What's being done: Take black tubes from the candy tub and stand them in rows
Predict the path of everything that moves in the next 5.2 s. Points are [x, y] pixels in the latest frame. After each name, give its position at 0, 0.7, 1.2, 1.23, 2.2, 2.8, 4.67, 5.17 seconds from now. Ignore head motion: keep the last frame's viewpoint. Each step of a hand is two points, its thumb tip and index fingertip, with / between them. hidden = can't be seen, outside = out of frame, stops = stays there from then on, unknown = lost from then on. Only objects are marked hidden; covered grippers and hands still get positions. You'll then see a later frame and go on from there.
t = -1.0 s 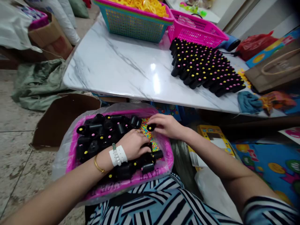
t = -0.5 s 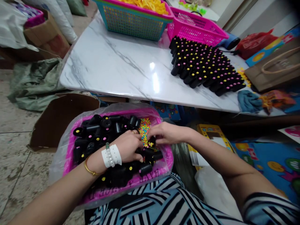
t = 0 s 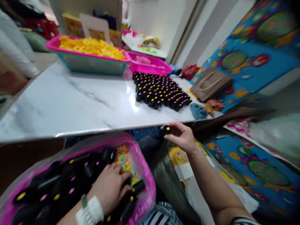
black tube with pink dot: hidden [135, 161] [125, 157] [125, 155] [148, 149] hidden hidden hidden
black tube with pink dot: hidden hidden hidden hidden hidden hidden [112, 153] [133, 151]
left hand: [131, 183]/[133, 175] [133, 168]/[132, 156] [124, 164]/[122, 155] [124, 164]/[121, 155] [120, 168]/[117, 168] [124, 152]/[123, 149] [108, 168]/[113, 167] [130, 158]/[124, 158]
right hand: [166, 136]/[166, 127] [177, 126]/[176, 119] [128, 159]/[121, 151] [127, 158]/[121, 151] [150, 154]/[147, 145] [188, 110]/[193, 112] [186, 110]/[189, 109] [135, 159]/[130, 148]

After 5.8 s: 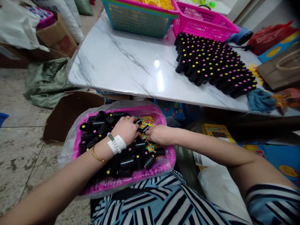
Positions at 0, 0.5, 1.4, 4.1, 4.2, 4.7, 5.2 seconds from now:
black tube with yellow dot: hidden hidden [176, 129] [212, 87] stops
left hand: [140, 132]/[137, 129] [148, 129]/[147, 126] [150, 133]/[151, 126] [149, 145]/[148, 140] [146, 147]/[147, 142] [147, 134]/[148, 128] [143, 137]/[141, 133]
right hand: [151, 139]/[152, 140] [158, 139]/[154, 139] [178, 135]/[175, 125] [211, 94]/[210, 101] [196, 108]/[195, 112] [153, 131]/[148, 127] [152, 135]/[150, 129]

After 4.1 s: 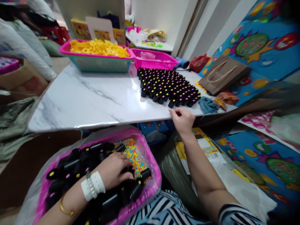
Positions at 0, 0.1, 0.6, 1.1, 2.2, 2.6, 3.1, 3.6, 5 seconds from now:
black tube with yellow dot: hidden hidden hidden hidden [127, 166] [131, 159] [181, 108] [187, 103] hidden
left hand: [132, 173]/[130, 168] [129, 176]/[130, 169] [127, 162]/[128, 154] [125, 165]/[123, 161] [132, 170]/[132, 159] [133, 167]/[128, 156] [128, 169]/[133, 158] [129, 168]/[132, 156] [123, 162]/[122, 163]
right hand: [171, 111]/[173, 116] [163, 125]/[164, 128] [133, 156]/[128, 152] [134, 160]/[132, 154] [131, 162]/[132, 163] [134, 166]/[129, 155] [180, 108]/[185, 106] [187, 106]/[193, 104] [132, 160]/[130, 160]

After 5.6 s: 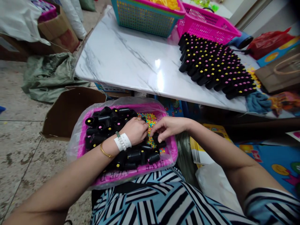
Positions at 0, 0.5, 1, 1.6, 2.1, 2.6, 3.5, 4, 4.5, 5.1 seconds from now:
black tube with yellow dot: hidden hidden hidden hidden hidden [152, 125] [196, 107] hidden hidden hidden
left hand: [147, 132]/[145, 132] [149, 142]/[154, 134] [147, 139]/[146, 137] [151, 138]/[146, 129] [148, 137]/[143, 126] [145, 137]/[140, 131] [156, 136]/[154, 127] [151, 147]/[149, 142] [152, 151]/[149, 147] [151, 151]/[149, 148]
right hand: [158, 143]/[151, 138] [156, 138]/[155, 131] [160, 158]/[158, 153] [150, 128]/[146, 126] [152, 122]/[149, 120] [154, 131]/[148, 126] [191, 112]/[195, 103] [148, 132]/[149, 132] [149, 132]/[150, 132] [158, 137]/[149, 132]

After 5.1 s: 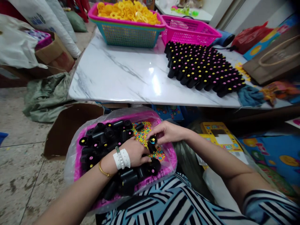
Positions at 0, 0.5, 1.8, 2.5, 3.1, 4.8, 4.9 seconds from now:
black tube with yellow dot: [152, 140] [214, 95] hidden hidden hidden hidden hidden
black tube with pink dot: hidden hidden hidden [151, 130] [225, 97] hidden hidden
black tube with pink dot: hidden hidden hidden [145, 129] [152, 130] hidden hidden
left hand: [152, 160]/[150, 156] [148, 136]/[151, 138] [140, 129]/[139, 130] [142, 133]/[144, 129] [151, 132]/[154, 129] [151, 160]/[148, 154] [149, 161]/[146, 155]
right hand: [157, 145]/[147, 140] [209, 97]/[211, 98] [146, 133]/[148, 131] [152, 133]/[150, 125] [217, 94]/[218, 98] [148, 141]/[148, 141] [151, 140]/[147, 140]

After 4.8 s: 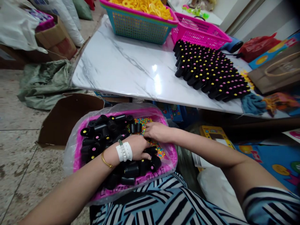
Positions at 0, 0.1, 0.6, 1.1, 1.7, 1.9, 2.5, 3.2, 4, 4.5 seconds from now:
black tube with pink dot: hidden [148, 135] [153, 134] [158, 132] [162, 132] [162, 135] [233, 103] hidden hidden hidden
black tube with pink dot: hidden hidden hidden hidden hidden hidden hidden [153, 127] [142, 117] [143, 116]
left hand: [149, 158]/[146, 152] [148, 159]/[144, 153] [145, 150]/[142, 152] [149, 147]/[146, 148] [153, 147]/[153, 144] [153, 148]/[151, 146] [147, 128]/[147, 123] [154, 133]/[153, 128] [145, 120]/[144, 115] [145, 121]/[144, 114]
right hand: [148, 138]/[148, 139] [151, 138]/[147, 137] [147, 139]/[148, 139] [162, 134]/[155, 130] [164, 135]/[161, 129] [164, 141]/[162, 131] [230, 103]/[234, 101] [181, 133]/[178, 133] [151, 133]/[152, 134] [151, 133]/[147, 128]

